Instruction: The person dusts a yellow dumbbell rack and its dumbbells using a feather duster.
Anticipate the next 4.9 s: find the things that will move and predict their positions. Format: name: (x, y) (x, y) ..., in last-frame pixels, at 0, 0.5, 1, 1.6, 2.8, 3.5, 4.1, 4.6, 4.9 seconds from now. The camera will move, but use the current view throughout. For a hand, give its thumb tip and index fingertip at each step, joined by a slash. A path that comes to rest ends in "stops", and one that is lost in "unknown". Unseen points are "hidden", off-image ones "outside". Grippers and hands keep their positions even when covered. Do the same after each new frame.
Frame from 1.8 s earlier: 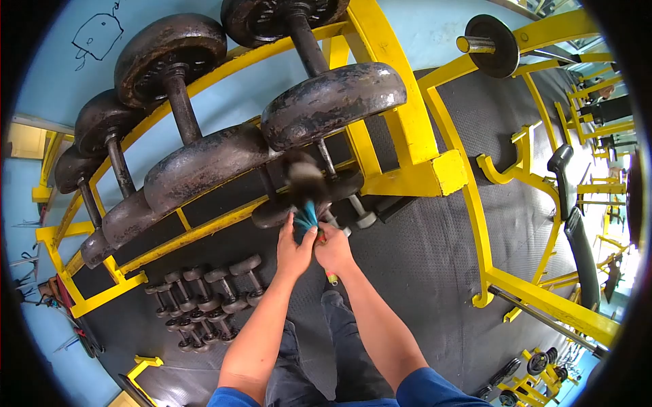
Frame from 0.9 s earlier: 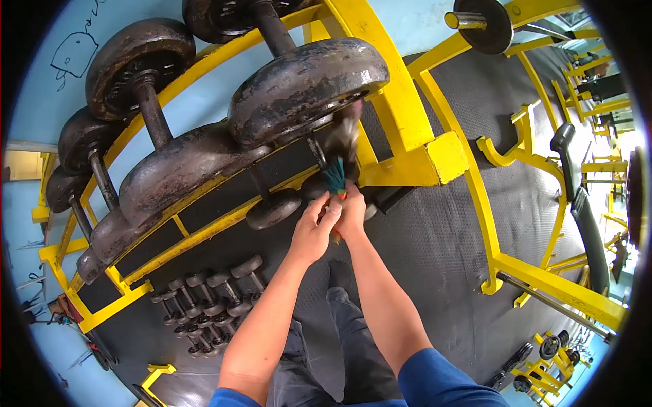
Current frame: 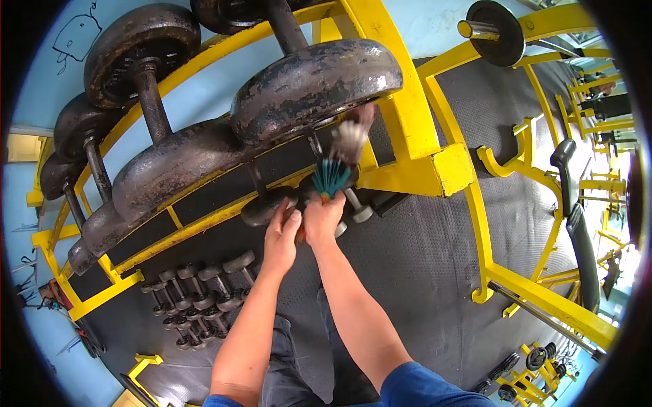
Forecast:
feather duster with teal collar: (341, 158) (337, 216) (330, 260) (335, 271) (284, 261) (234, 274) (216, 271) (171, 277) (178, 271)
left hand: (296, 213)/(289, 202) (250, 254)/(253, 235) (225, 308)/(231, 287) (238, 316)/(240, 299) (253, 312)/(253, 299) (223, 318)/(228, 308) (217, 306)/(223, 299) (181, 312)/(193, 307) (167, 318)/(177, 314)
right hand: (314, 196)/(328, 189) (290, 248)/(298, 253) (305, 291)/(309, 293) (325, 316)/(333, 304) (289, 299)/(293, 291) (249, 308)/(253, 299) (240, 290)/(240, 279) (188, 290)/(188, 281) (193, 292)/(192, 281)

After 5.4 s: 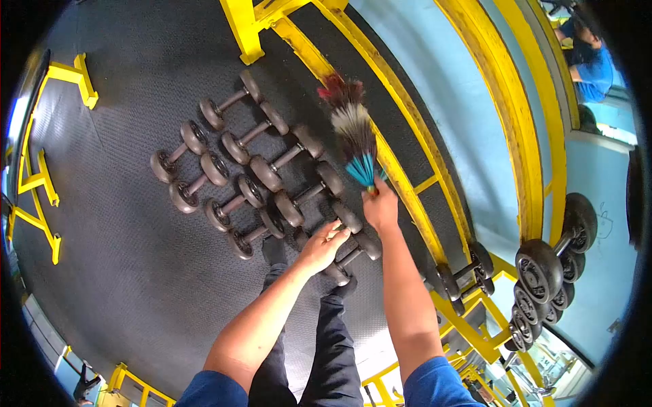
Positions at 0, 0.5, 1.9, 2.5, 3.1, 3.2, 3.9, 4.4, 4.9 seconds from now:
feather duster with teal collar: (357, 146) (346, 135) (367, 202) (373, 247) (354, 328) (362, 352) outside (456, 401) (493, 370)
left hand: (345, 232)/(337, 224) (328, 218)/(323, 212) (305, 231)/(301, 225) (309, 249)/(305, 242) (354, 329)/(347, 316) (361, 357)/(355, 346) outside (474, 394)/(471, 389) (490, 381)/(489, 371)
right hand: (367, 193)/(374, 178) (362, 183)/(366, 168) (356, 250)/(368, 235) (356, 283)/(365, 275) (335, 367)/(339, 361) (340, 387)/(343, 380) outside outside (484, 384)/(479, 384)

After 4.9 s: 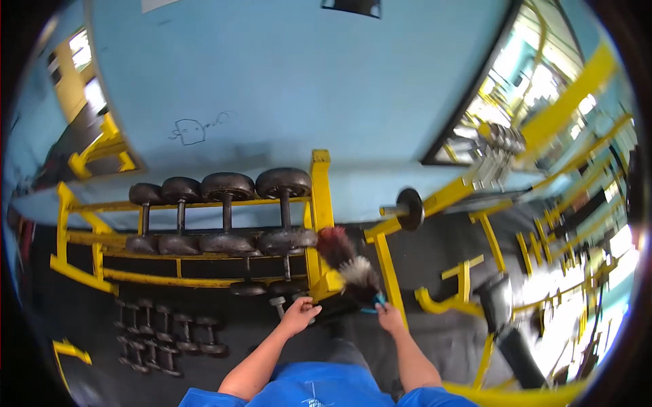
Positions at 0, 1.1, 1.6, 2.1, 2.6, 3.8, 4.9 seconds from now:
feather duster with teal collar: (361, 283) (360, 224) (353, 281) (339, 264) (384, 292) (360, 234) (352, 205)
left hand: (319, 307)/(313, 300) (360, 269)/(338, 254) (363, 273)/(343, 255) (362, 270)/(340, 256) (338, 277)/(313, 266) (357, 260)/(343, 240) (356, 220)/(341, 202)
right hand: (380, 303)/(384, 307) (382, 242)/(384, 246) (358, 300)/(357, 306) (348, 295)/(345, 299) (408, 305)/(412, 305) (374, 256)/(376, 264) (359, 227)/(359, 235)

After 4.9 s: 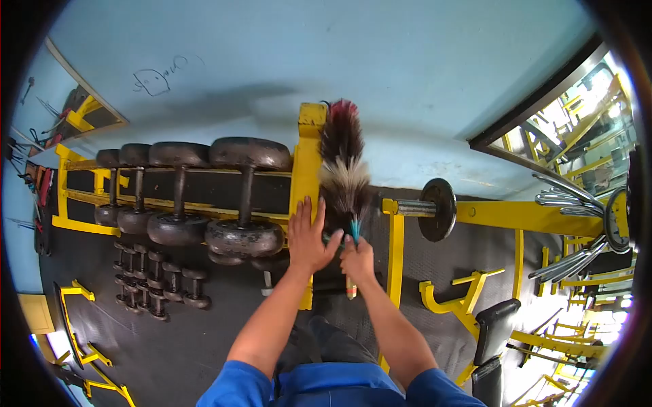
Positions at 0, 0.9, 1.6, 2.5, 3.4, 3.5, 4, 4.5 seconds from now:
feather duster with teal collar: (347, 198) (329, 214) (328, 224) (337, 237) (341, 226) (342, 246) (339, 255) (351, 265)
left hand: (340, 232)/(321, 199) (340, 256)/(343, 238) (332, 253)/(337, 236) (330, 254)/(331, 237) (333, 249)/(344, 236) (334, 249)/(343, 238) (333, 251)/(341, 238) (348, 259)/(356, 231)
right hand: (347, 235)/(346, 245) (322, 235)/(322, 235) (326, 254)/(327, 247) (339, 261)/(338, 258) (356, 249)/(355, 248) (361, 264)/(359, 262) (359, 268)/(357, 267) (379, 275)/(374, 267)

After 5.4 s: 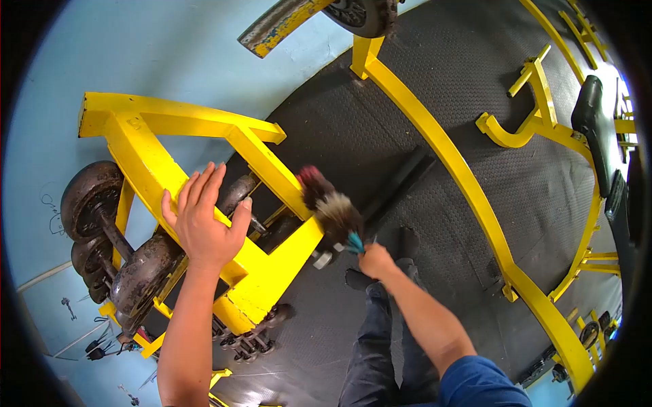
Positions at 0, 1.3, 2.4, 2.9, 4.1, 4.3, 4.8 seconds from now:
feather duster with teal collar: (341, 222) (304, 303) (322, 267) (317, 265) (298, 310) (285, 338) (318, 313)
left hand: (242, 205)/(222, 169) (300, 313)/(274, 279) (289, 297)/(284, 276) (292, 301)/(286, 282) (264, 351)/(248, 336) (241, 371)/(216, 354) (283, 341)/(281, 316)
right hand: (360, 255)/(364, 255) (328, 345)/(326, 334) (313, 307)/(313, 308) (294, 289)/(293, 292) (281, 336)/(281, 338) (278, 370)/(280, 365) (335, 348)/(337, 335)

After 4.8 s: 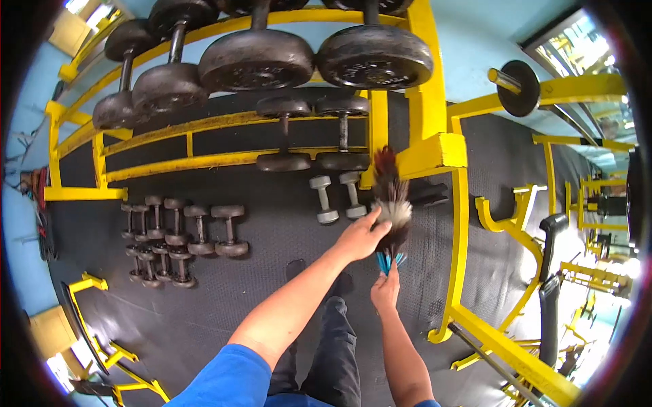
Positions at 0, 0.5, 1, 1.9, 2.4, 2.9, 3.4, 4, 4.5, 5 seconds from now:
feather duster with teal collar: (392, 228) (372, 224) (386, 232) (400, 257) (316, 313) (158, 293) (171, 235) (279, 119) (254, 99) (245, 112)
left hand: (387, 226)/(375, 209) (362, 253)/(343, 239) (363, 271)/(345, 256) (359, 302)/(338, 285) (293, 368)/(278, 341) (147, 337)/(151, 325) (127, 303)/(131, 289) (139, 196)/(150, 174) (93, 191)/(102, 177) (94, 203)/(103, 188)
right hand: (383, 273)/(396, 258) (370, 260)/(373, 252) (384, 255)/(387, 253) (398, 274)/(397, 271) (359, 367)/(363, 358) (196, 344)/(209, 338) (205, 321)/(223, 320) (227, 134)/(213, 138) (206, 107)/(190, 108) (182, 117)/(171, 117)

